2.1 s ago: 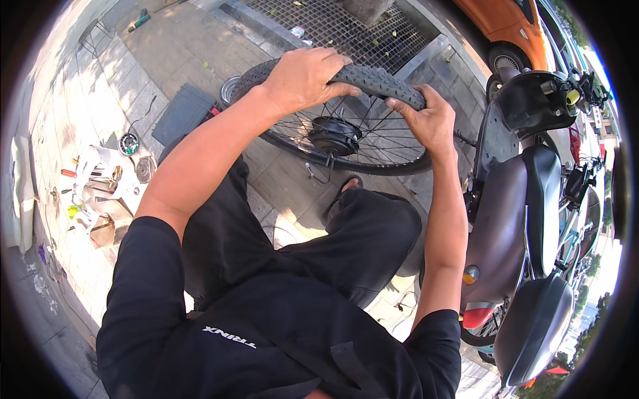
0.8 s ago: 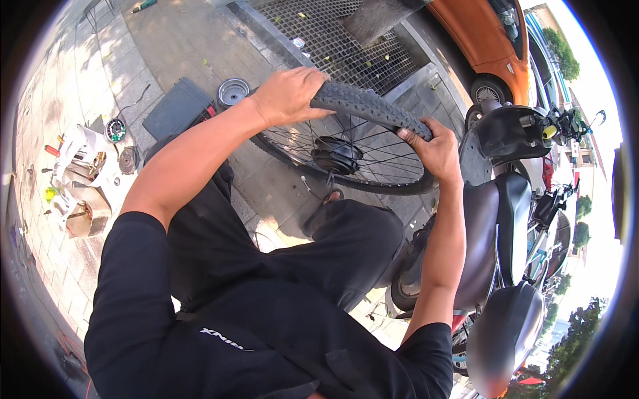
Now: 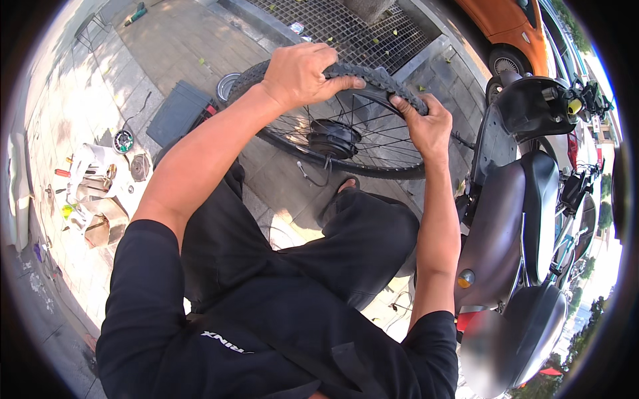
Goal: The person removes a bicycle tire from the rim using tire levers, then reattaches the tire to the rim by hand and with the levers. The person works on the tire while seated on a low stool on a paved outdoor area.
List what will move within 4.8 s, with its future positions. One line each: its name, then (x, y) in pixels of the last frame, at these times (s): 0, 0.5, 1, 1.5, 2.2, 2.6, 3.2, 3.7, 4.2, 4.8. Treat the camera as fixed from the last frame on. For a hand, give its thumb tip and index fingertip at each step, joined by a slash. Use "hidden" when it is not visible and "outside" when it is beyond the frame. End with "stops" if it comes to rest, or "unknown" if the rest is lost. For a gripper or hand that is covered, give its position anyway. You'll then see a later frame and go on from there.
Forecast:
bicycle wheel with black tire and hub motor: (334, 128) (340, 132) (331, 127) (337, 130) (339, 131) (343, 131) (346, 129) (340, 135) (346, 130) (371, 116)
left hand: (359, 86)/(326, 69) (380, 100)/(344, 78) (393, 106)/(359, 78) (288, 102)/(294, 60) (325, 97)/(317, 72) (346, 98)/(330, 75) (362, 88)/(343, 68) (382, 102)/(365, 84) (385, 90)/(375, 68) (162, 203)/(157, 202)
right hand: (392, 100)/(410, 103) (391, 109)/(409, 109) (410, 116)/(425, 104) (421, 110)/(434, 108) (362, 110)/(392, 84) (373, 104)/(400, 94) (386, 95)/(406, 82) (403, 99)/(417, 95) (407, 88)/(423, 72) (436, 75)/(447, 60)

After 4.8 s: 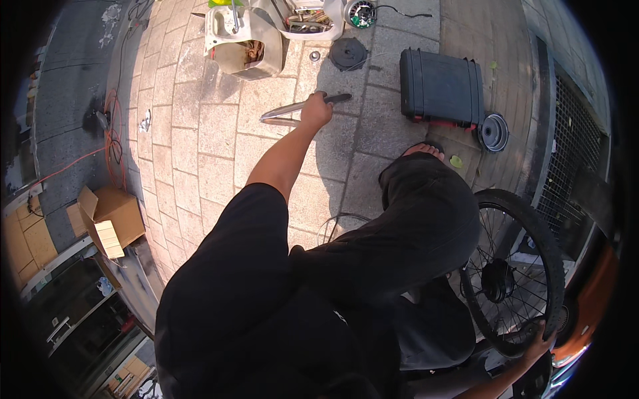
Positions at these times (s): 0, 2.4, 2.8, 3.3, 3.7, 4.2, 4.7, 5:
bicycle wheel with black tire and hub motor: (507, 274) (496, 335) (496, 331) (502, 325) (509, 308) (513, 301) stops
long steel tire lever: (306, 105) (502, 331) (506, 321) (496, 319) (479, 308) (509, 301) (514, 288) (516, 283)
left hand: (331, 103)/(325, 94) (543, 327)/(535, 318) (534, 321)/(539, 317) (549, 309)/(549, 306) (542, 294)/(567, 292) (549, 299)/(572, 285) stops
right hand: (544, 324)/(554, 322) (476, 346)/(471, 351) (478, 332)/(471, 334) (494, 327)/(484, 304) (482, 313)/(471, 302) (516, 303)/(508, 292) (518, 290)/(511, 279) (520, 286)/(512, 274)

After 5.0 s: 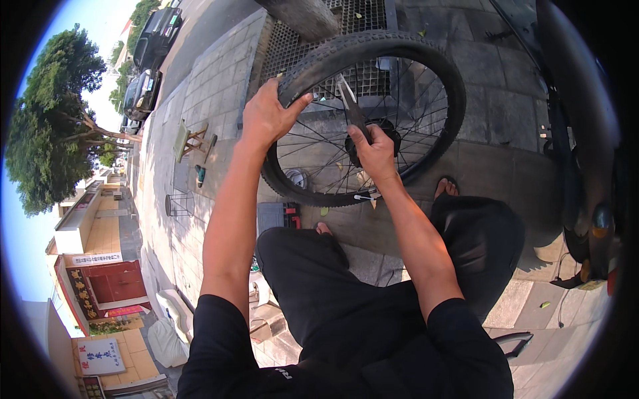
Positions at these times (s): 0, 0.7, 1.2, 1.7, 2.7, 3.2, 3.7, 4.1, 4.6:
bicycle wheel with black tire and hub motor: (364, 122) (360, 124) (357, 132) (355, 161) (351, 170) (347, 171) (346, 169) (351, 160) (353, 148)
long steel tire lever: (361, 128) (337, 144) (351, 147) (393, 150) (338, 108) (361, 83) (410, 117) (397, 148) (377, 160)
left hand: (308, 98)/(283, 85) (305, 107)/(282, 90) (302, 118)/(282, 93) (308, 152)/(286, 116) (309, 142)/(304, 128) (310, 148)/(306, 133) (305, 147)/(301, 133) (295, 140)/(286, 119) (317, 117)/(296, 89)
right hand: (350, 130)/(358, 138) (321, 143)/(332, 142) (337, 151)/(350, 151) (397, 169)/(409, 164) (368, 130)/(399, 93) (388, 76)/(406, 54) (439, 125)/(460, 101) (412, 174)/(427, 160) (368, 153)/(374, 175)

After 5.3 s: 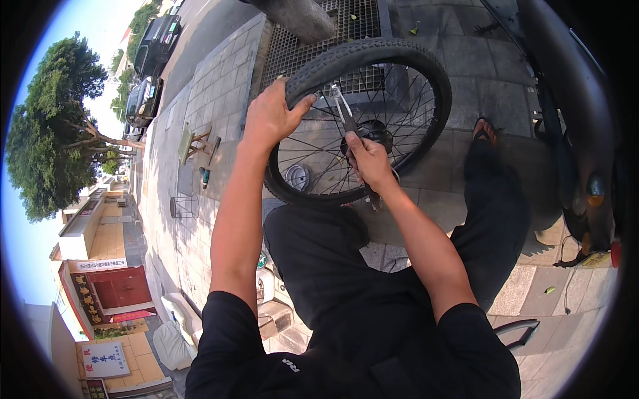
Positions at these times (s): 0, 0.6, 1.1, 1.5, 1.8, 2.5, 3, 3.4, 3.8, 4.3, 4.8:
bicycle wheel with black tire and hub motor: (359, 126) (360, 123) (355, 122) (356, 119) (358, 121) (346, 126) (349, 124) (357, 122) (355, 123) (357, 123) (352, 129)
left hand: (312, 98)/(290, 85) (316, 103)/(294, 94) (314, 101)/(291, 94) (317, 96)/(294, 90) (318, 103)/(293, 96) (309, 115)/(287, 112) (303, 106)/(282, 84) (305, 95)/(301, 65) (307, 98)/(303, 67) (305, 100)/(302, 72) (303, 117)/(293, 91)
right hand: (350, 132)/(352, 157) (345, 133)/(353, 148) (337, 133)/(343, 156) (338, 101)/(334, 124) (337, 104)/(336, 125) (326, 118)/(332, 144) (328, 105)/(332, 132) (323, 98)/(327, 124) (326, 100)/(327, 125) (326, 104)/(335, 126) (320, 116)/(337, 131)

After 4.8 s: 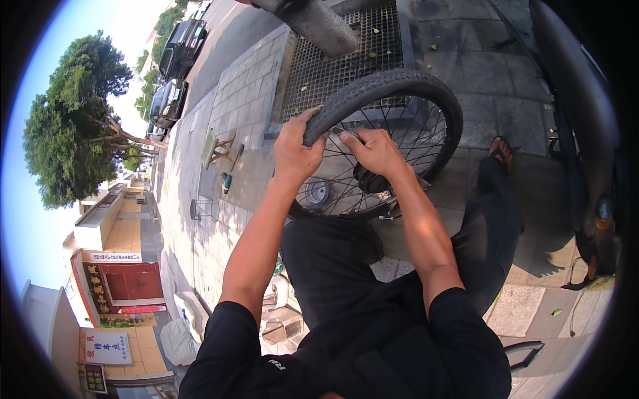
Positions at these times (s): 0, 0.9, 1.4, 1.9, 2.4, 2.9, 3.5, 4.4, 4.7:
bicycle wheel with black tire and hub motor: (371, 150) (356, 174) (353, 174) (357, 173) (357, 177) (404, 130) (428, 95) (341, 195) (348, 182)
long steel tire lever: (377, 162) (400, 269) stops
short rusty tire lever: hidden (326, 322) (326, 322) (326, 322) (326, 322) (326, 322) (338, 323) (277, 193) (299, 164)
left hand: (325, 135)/(316, 110) (316, 161)/(306, 149) (324, 150)/(316, 145) (331, 141)/(323, 136) (329, 142)/(316, 132) (320, 281)/(324, 279) (341, 317)/(349, 322) (318, 184)/(313, 164) (329, 173)/(321, 158)
right hand: (342, 135)/(358, 150) (320, 150)/(307, 108) (323, 145)/(339, 117) (330, 137)/(351, 103) (360, 118)/(361, 82) (402, 56)/(397, 24) (432, 41)/(421, 16) (357, 122)/(351, 94) (311, 170)/(321, 162)

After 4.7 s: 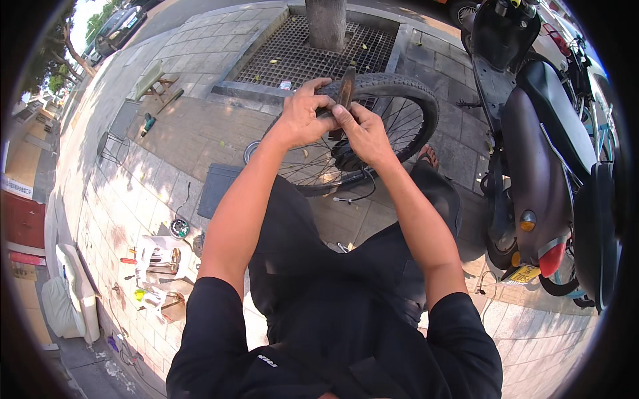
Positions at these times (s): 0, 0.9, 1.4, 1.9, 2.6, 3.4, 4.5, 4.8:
bicycle wheel with black tire and hub motor: (351, 138) (369, 125) (369, 125) (371, 125) (371, 128) (371, 146) (378, 136) (372, 139)
short rusty tire lever: (344, 96) (374, 103) (368, 104) (365, 101) (360, 111) (414, 90) (411, 117) (429, 84)
left hand: (339, 123)/(334, 108) (350, 87)/(333, 58) (348, 86)/(331, 59) (348, 93)/(332, 64) (349, 100)/(338, 68) (361, 106)/(343, 99) (391, 96)/(363, 72) (381, 90)/(353, 83)
right hand: (335, 110)/(333, 111) (366, 102)/(354, 114) (361, 102)/(348, 112) (356, 102)/(345, 114) (351, 110)/(342, 124) (418, 93)/(428, 91) (396, 116)/(395, 130) (409, 92)/(418, 85)

